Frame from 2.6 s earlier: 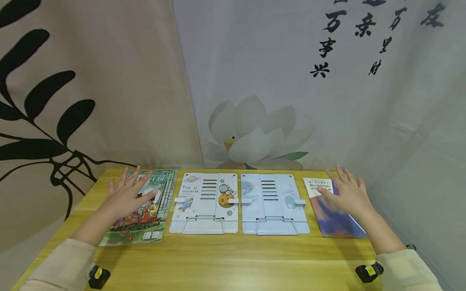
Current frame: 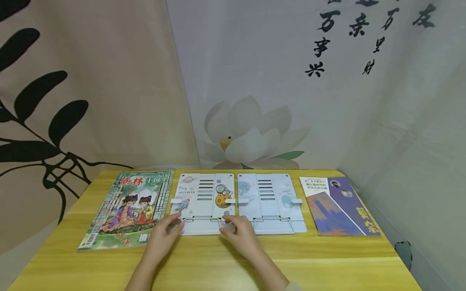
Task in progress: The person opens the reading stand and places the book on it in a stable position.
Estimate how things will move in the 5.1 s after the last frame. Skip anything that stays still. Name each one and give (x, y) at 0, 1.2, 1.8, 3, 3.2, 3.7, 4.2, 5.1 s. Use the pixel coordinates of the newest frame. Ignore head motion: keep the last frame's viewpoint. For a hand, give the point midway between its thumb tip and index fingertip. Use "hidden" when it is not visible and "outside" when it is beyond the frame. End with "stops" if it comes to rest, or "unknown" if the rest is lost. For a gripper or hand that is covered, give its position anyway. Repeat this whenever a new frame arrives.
left hand: (179, 219) (180, 223) (177, 216) (176, 184) (176, 185) (177, 186) (176, 184) (170, 177)
right hand: (217, 223) (214, 223) (217, 213) (227, 186) (226, 186) (226, 188) (227, 186) (227, 179)

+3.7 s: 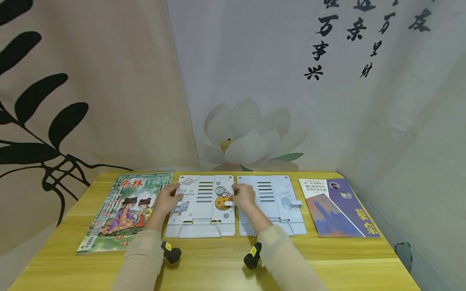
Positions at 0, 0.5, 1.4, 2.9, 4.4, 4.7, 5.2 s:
white reading stand with space cartoons: (203, 205) (203, 203) (201, 199) (193, 203) (190, 206) stops
left hand: (177, 188) (175, 185) (170, 179) (170, 169) (182, 170) stops
right hand: (226, 190) (226, 188) (227, 181) (216, 202) (205, 213) (208, 215) (208, 218)

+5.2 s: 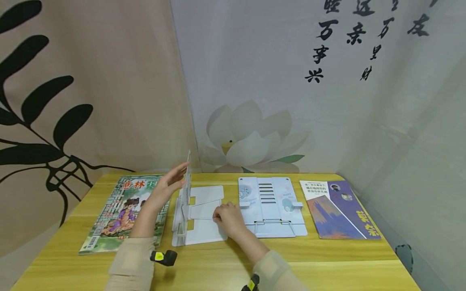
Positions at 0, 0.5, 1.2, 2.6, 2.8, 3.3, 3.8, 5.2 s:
white reading stand with space cartoons: (191, 206) (191, 206) (198, 207) (200, 206) (200, 205) (200, 205) (197, 209) (204, 208)
left hand: (183, 171) (185, 172) (206, 174) (208, 156) (209, 156) (210, 157) (200, 160) (174, 174)
right hand: (209, 219) (210, 217) (212, 215) (213, 206) (206, 207) (204, 207) (214, 209) (232, 179)

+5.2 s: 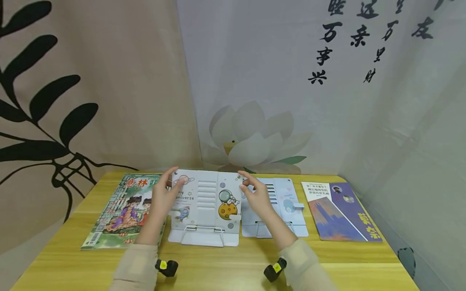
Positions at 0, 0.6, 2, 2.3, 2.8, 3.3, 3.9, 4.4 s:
white reading stand with space cartoons: (206, 207) (205, 197) (205, 192) stops
left hand: (177, 172) (179, 166) (154, 188) (126, 191) (94, 204) (91, 212) (98, 214) (97, 214)
right hand: (234, 178) (234, 168) (217, 195) (200, 206) (177, 221) (166, 224) (158, 226) (160, 229)

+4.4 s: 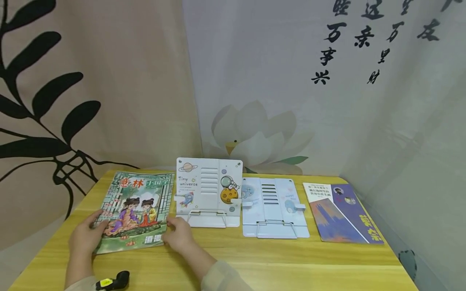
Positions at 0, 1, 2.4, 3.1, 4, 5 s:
green illustrated magazine: (134, 210) (128, 203) (147, 177) (188, 176) (206, 147) (209, 153)
left hand: (99, 212) (85, 211) (92, 191) (148, 178) (174, 145) (180, 149)
right hand: (161, 228) (155, 229) (181, 194) (220, 181) (236, 150) (235, 155)

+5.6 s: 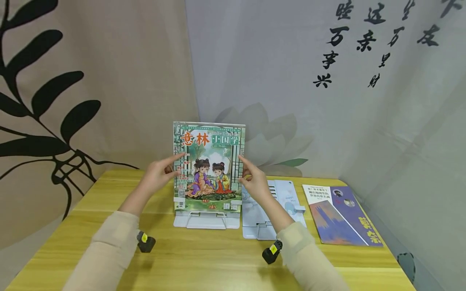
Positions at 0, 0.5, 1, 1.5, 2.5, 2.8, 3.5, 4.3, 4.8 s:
green illustrated magazine: (208, 168) (208, 177) stops
left hand: (179, 163) (179, 170) (179, 169) (187, 163) (236, 196) (246, 208) (253, 226) (256, 230) (258, 231)
right hand: (234, 168) (234, 175) (233, 174) (243, 172) (284, 194) (288, 205) (291, 225) (289, 230) (291, 233)

